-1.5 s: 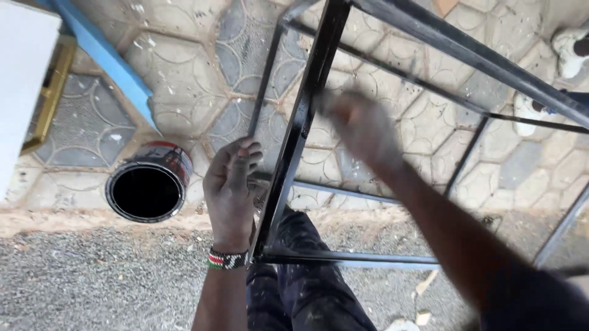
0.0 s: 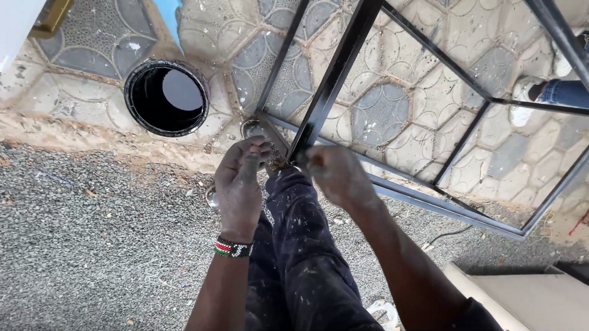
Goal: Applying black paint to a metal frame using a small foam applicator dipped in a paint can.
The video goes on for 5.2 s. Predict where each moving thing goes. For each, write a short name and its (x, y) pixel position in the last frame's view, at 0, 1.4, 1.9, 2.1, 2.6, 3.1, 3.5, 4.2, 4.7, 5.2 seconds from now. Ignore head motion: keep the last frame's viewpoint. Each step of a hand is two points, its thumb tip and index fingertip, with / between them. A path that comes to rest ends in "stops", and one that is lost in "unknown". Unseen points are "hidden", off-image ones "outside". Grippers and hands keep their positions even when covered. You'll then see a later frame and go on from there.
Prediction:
small foam paint applicator: (308, 159) (286, 191) (193, 95) (193, 63) (189, 64) (189, 101) (188, 101) (188, 112) (247, 100) (275, 97)
left hand: (253, 144)/(264, 134) (214, 171)/(223, 162) (186, 167)/(191, 152) (196, 154)/(194, 138) (177, 152)/(182, 135) (177, 154)/(184, 141) (187, 154)/(189, 142) (203, 151)/(206, 139) (214, 142)/(220, 133) (233, 121)/(240, 115)
right hand: (309, 166)/(305, 158) (278, 188)/(281, 182) (195, 103)/(196, 95) (202, 71)/(200, 69) (198, 72)/(197, 65) (180, 97)/(183, 92) (182, 93)/(184, 95) (181, 110)/(183, 111) (235, 94)/(246, 95) (278, 95)/(276, 93)

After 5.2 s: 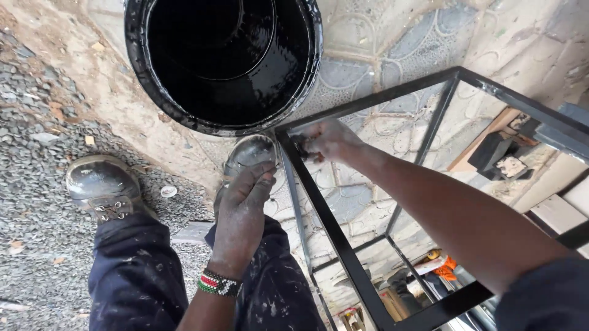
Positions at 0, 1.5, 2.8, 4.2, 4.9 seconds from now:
small foam paint applicator: (300, 145) (282, 129) (289, 267) (312, 195) (288, 116)
left hand: (268, 170)/(272, 157) (243, 185)/(251, 171) (241, 283)/(239, 257) (258, 314)/(256, 282) (256, 324)/(255, 291)
right hand: (307, 149)/(303, 142) (295, 143)/(298, 141) (291, 271)/(293, 269) (314, 197)/(312, 191) (289, 121)/(291, 102)

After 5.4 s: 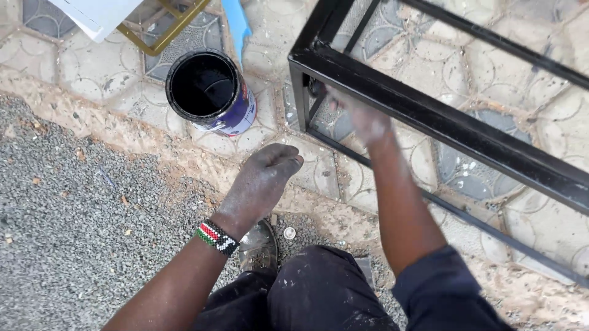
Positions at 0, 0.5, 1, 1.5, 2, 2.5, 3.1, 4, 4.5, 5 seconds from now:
small foam paint applicator: (318, 90) (309, 135) (308, 129) (311, 91) (340, 132) (519, 193) (352, 102) outside (580, 164) (501, 163)
left hand: (297, 162)/(300, 156) (275, 165)/(282, 159) (258, 166)/(266, 162) (192, 120)/(212, 109) (234, 130)/(248, 123) (296, 113)/(298, 113) (261, 90)/(268, 86) (448, 193)/(447, 178) (458, 214)/(446, 197) (429, 215)/(424, 196)
right hand: (333, 78)/(328, 74) (311, 132)/(315, 134) (310, 125)/(309, 122) (316, 92)/(310, 79) (322, 131)/(337, 129) (493, 177)/(508, 180) (339, 102)/(343, 97) outside (555, 164)/(553, 165) (477, 168)/(484, 162)

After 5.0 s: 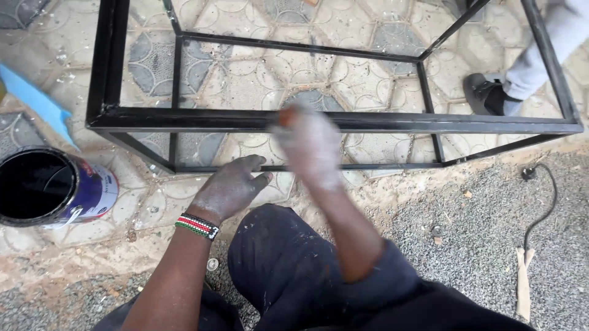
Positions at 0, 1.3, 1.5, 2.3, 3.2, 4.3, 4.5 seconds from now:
small foam paint applicator: (285, 120) (38, 170) (76, 179) (133, 247) (146, 261) (412, 271) (401, 257)
open can of black paint: (53, 188) (53, 188) (53, 188) (46, 195) (123, 233) (399, 253) (399, 253)
left hand: (269, 173)/(266, 164) outside (60, 237)/(49, 238) (61, 224)/(71, 220) (125, 285)/(125, 284) (400, 288)/(372, 285) (402, 304)/(382, 288)
right hand: (274, 129)/(279, 124) (36, 169)/(47, 156) (72, 180)/(72, 177) (155, 238)/(148, 249) (156, 260)/(150, 252) (412, 272)/(409, 271) (401, 263)/(401, 259)

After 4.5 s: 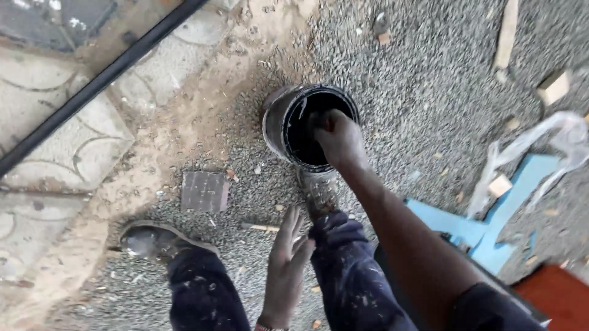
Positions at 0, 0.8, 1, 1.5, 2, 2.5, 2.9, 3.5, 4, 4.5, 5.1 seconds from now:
small foam paint applicator: (319, 122) (310, 125) (307, 133) (306, 145) (310, 139) (306, 135) (284, 196) outside outside outside outside
left hand: (308, 240)/(292, 206) (311, 207)/(306, 182) (304, 204)/(300, 178) (296, 208)/(296, 182) (285, 204)/(287, 179) (282, 205)/(286, 181) (217, 261)/(224, 234) outside outside outside outside
right hand: (320, 133)/(320, 124) (320, 120)/(313, 121) (323, 135)/(315, 126) (316, 137)/(320, 130) (321, 131)/(322, 129) (312, 141)/(316, 133) (298, 189)/(276, 170) outside outside outside outside

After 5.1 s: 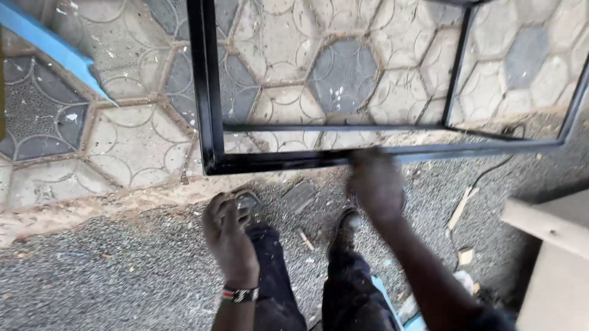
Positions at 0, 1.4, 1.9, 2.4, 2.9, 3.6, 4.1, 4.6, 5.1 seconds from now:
small foam paint applicator: (357, 159) (447, 150) (470, 151) (492, 152) (364, 151) (316, 145) (277, 140) (241, 180) (372, 166)
left hand: (229, 206)/(224, 198) (337, 209)/(336, 202) (338, 218)/(341, 207) (349, 218)/(352, 209) (262, 212)/(267, 201) (197, 204)/(200, 194) (183, 203)/(188, 191) (239, 186)/(243, 181) (350, 191)/(350, 189)
right hand: (358, 167)/(354, 162) (448, 150)/(445, 151) (365, 166)/(367, 167) (492, 151)/(495, 161) (365, 153)/(365, 153) (325, 145)/(341, 141) (288, 138)/(287, 145) (245, 184)/(248, 188) (374, 170)/(376, 171)

